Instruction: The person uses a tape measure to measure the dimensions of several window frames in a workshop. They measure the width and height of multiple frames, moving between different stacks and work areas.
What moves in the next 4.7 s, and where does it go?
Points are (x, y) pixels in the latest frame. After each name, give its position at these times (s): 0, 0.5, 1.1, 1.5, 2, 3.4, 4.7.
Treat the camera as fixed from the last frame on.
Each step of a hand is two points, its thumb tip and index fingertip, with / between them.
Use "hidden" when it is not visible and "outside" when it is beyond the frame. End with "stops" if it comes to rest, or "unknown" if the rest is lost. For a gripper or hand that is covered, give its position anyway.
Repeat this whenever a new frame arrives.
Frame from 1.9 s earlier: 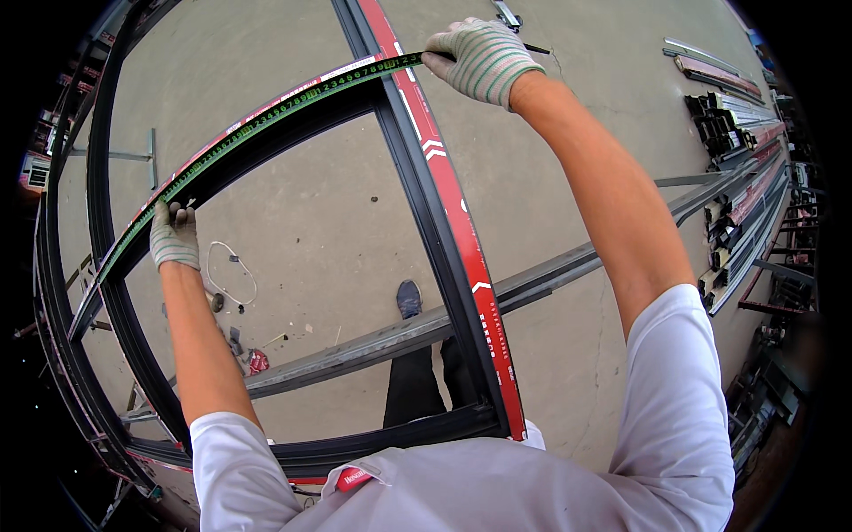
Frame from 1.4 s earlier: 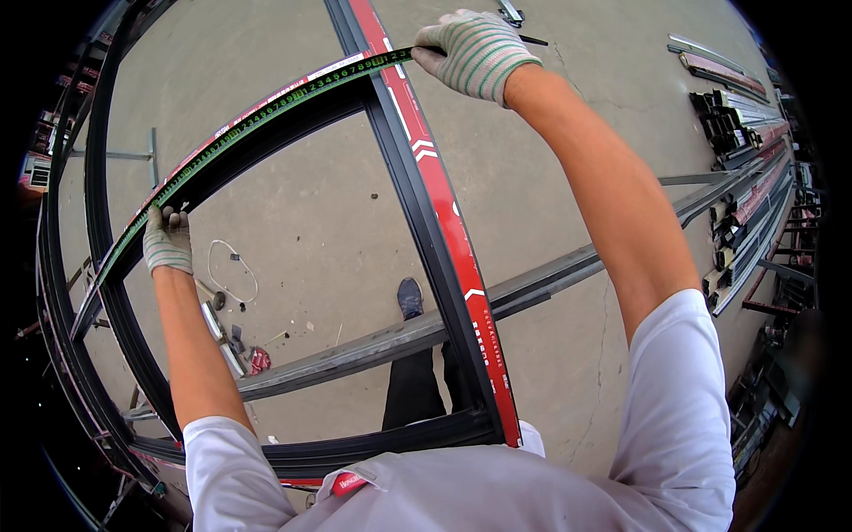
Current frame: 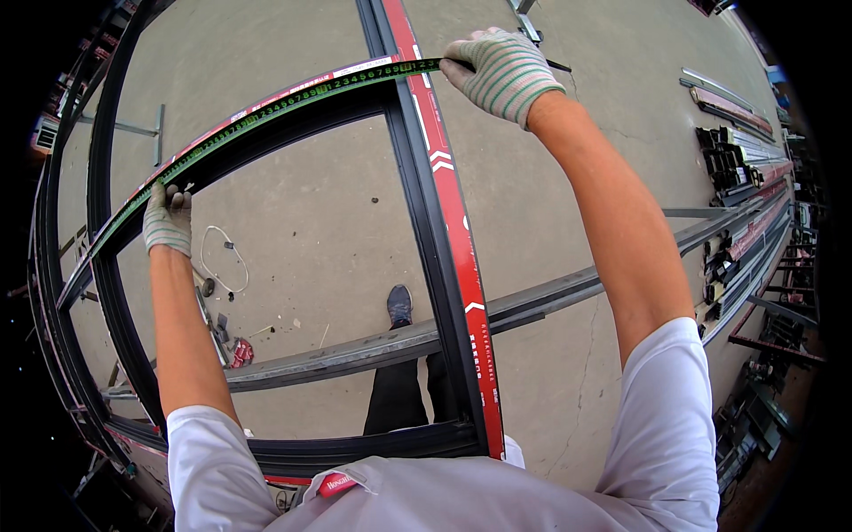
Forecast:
green and black tape measure: (260, 116) (258, 116) (272, 109) (274, 110) (275, 108) (275, 410) (364, 456)
left hand: (154, 183)/(162, 186) (155, 183)/(162, 186) (149, 192)/(156, 196) (148, 193)/(155, 195) (148, 193)/(155, 195) (237, 412)/(246, 409) (255, 449)/(263, 452)
right hand: (448, 64)/(458, 61) (450, 62)/(458, 59) (453, 65)/(458, 59) (452, 66)/(458, 59) (452, 67)/(460, 60) (561, 346)/(560, 344) (528, 433)/(533, 423)

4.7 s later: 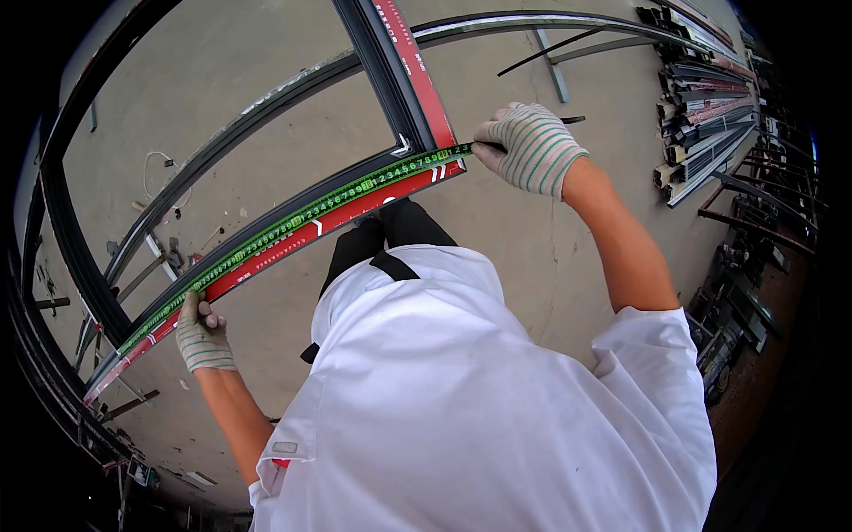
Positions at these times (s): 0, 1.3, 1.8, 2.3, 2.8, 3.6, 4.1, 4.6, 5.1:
green and black tape measure: (293, 223) (312, 215) (298, 234) (296, 232) (306, 215) (296, 216) (287, 219) (429, 111) (548, 19)
small silver metal piece: hidden hidden hidden hidden hidden hidden hidden (398, 154) (601, 86)
left hand: (187, 290)/(196, 293) (178, 299)/(189, 303) (177, 301)/(188, 303) (178, 300)/(189, 303) (180, 296)/(190, 300) (181, 286)/(191, 294) (173, 288)/(183, 292) (332, 123)/(346, 132) (562, 34)/(561, 48)

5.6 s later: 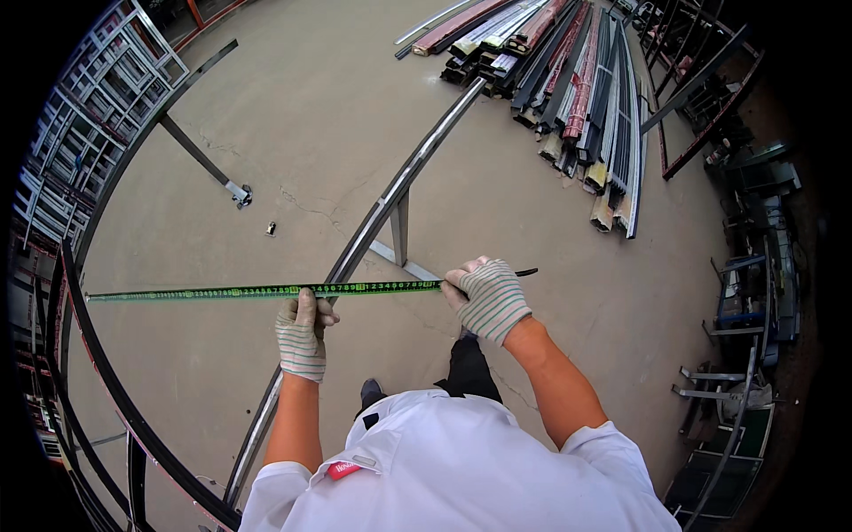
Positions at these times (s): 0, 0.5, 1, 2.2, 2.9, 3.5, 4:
green and black tape measure: (286, 290) (434, 151) (443, 57) (376, 73) (239, 44) (196, 54) (154, 87)
small silver metal piece: (375, 352) (474, 180) (489, 63) hidden hidden hidden hidden
left hand: (309, 289)/(318, 302) (459, 158)/(464, 173) (475, 61)/(480, 74) (378, 56)/(387, 57) (262, 25)/(271, 26) (210, 41)/(216, 40) (165, 66)/(171, 65)
right hand: (452, 287)/(457, 284) (564, 176)/(566, 176) (552, 77)/(555, 77) (384, 29)/(385, 29) (297, 6)/(299, 6) (229, 21)/(232, 21) (181, 46)/(183, 46)

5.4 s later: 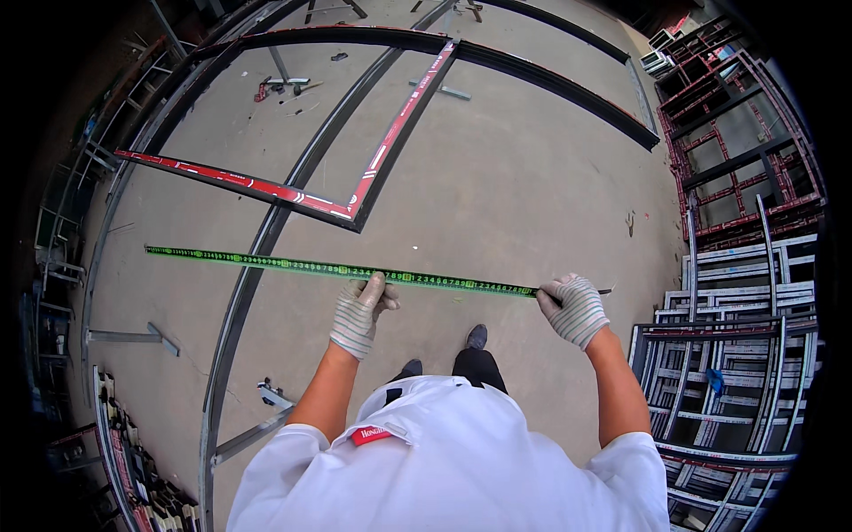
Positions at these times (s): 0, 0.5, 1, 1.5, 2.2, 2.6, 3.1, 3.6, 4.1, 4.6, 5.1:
green and black tape measure: (359, 271) (413, 175) (416, 99) (422, 72) (417, 98) (414, 104) (430, 78) (438, 80) stops
left hand: (378, 275)/(387, 284) (376, 186)/(384, 187) (351, 127)/(362, 130) (378, 112)/(386, 113) (406, 112)/(415, 112) (403, 115)/(414, 113) (397, 128)/(406, 127) (394, 146)/(401, 143) stops
right hand: (543, 296)/(546, 298) (532, 150)/(532, 152) (512, 73)/(513, 74) (473, 39)/(473, 41) (456, 34)/(456, 34) (452, 35)/(453, 36) (455, 42)/(457, 44) stops

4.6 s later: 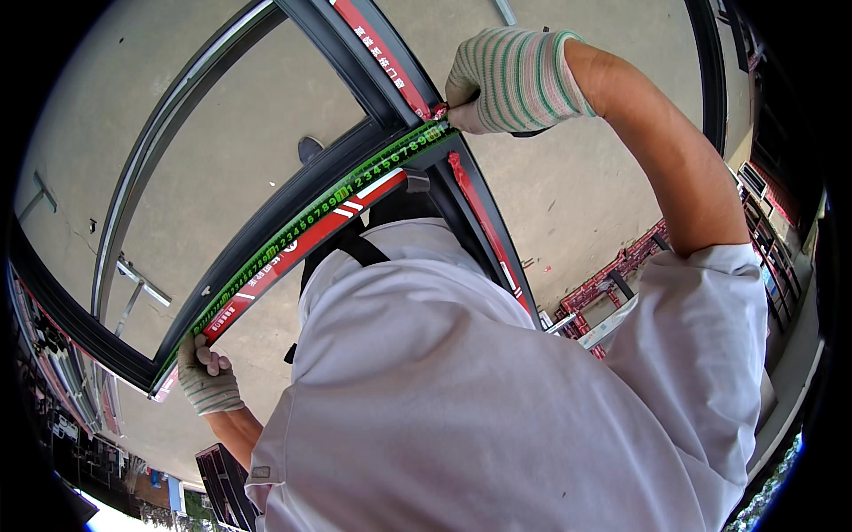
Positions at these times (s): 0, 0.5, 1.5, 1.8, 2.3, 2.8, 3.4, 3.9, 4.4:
green and black tape measure: (293, 230) (292, 231) (290, 231) (289, 230) (288, 231) (286, 228) (275, 231) (294, 239) (420, 358)
left hand: (182, 338)/(193, 333) (181, 336)/(194, 335) (181, 332)/(193, 332) (180, 332)/(193, 332) (179, 331)/(193, 332) (180, 331)/(193, 331) (165, 342)/(178, 340) (96, 277)/(114, 273) (165, 275)/(204, 263)
right hand: (450, 119)/(464, 116) (454, 115)/(476, 113) (437, 127)/(475, 112) (438, 125)/(474, 110) (436, 126)/(470, 112) (437, 124)/(468, 112) (444, 128)/(476, 120) (515, 242)/(529, 239) (491, 382)/(486, 377)

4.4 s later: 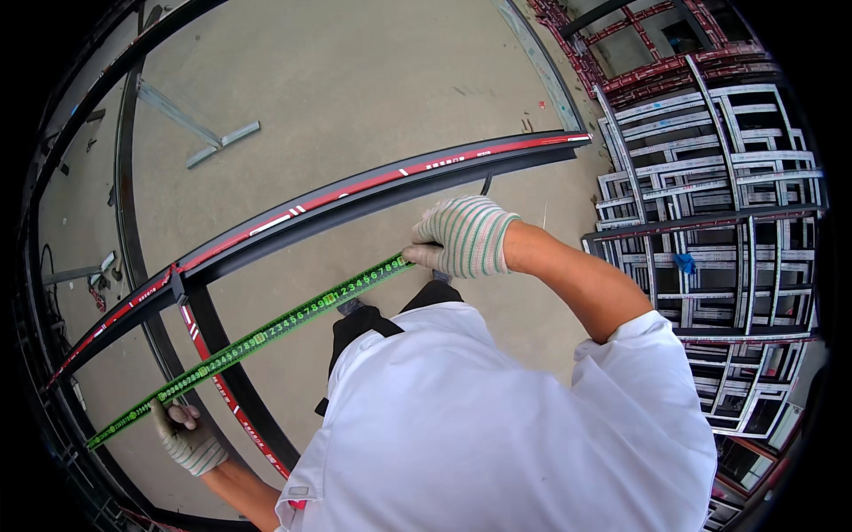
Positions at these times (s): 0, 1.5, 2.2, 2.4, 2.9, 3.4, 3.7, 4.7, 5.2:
green and black tape measure: (260, 338) (603, 62) outside outside outside outside outside hidden hidden
left hand: (154, 406)/(161, 394) (572, 22)/(573, 27) outside/(569, 8) outside outside outside outside unknown
right hand: (414, 255)/(432, 254) (651, 143)/(652, 154) (602, 41)/(602, 51) (593, 20)/(593, 30) outside outside outside outside unknown

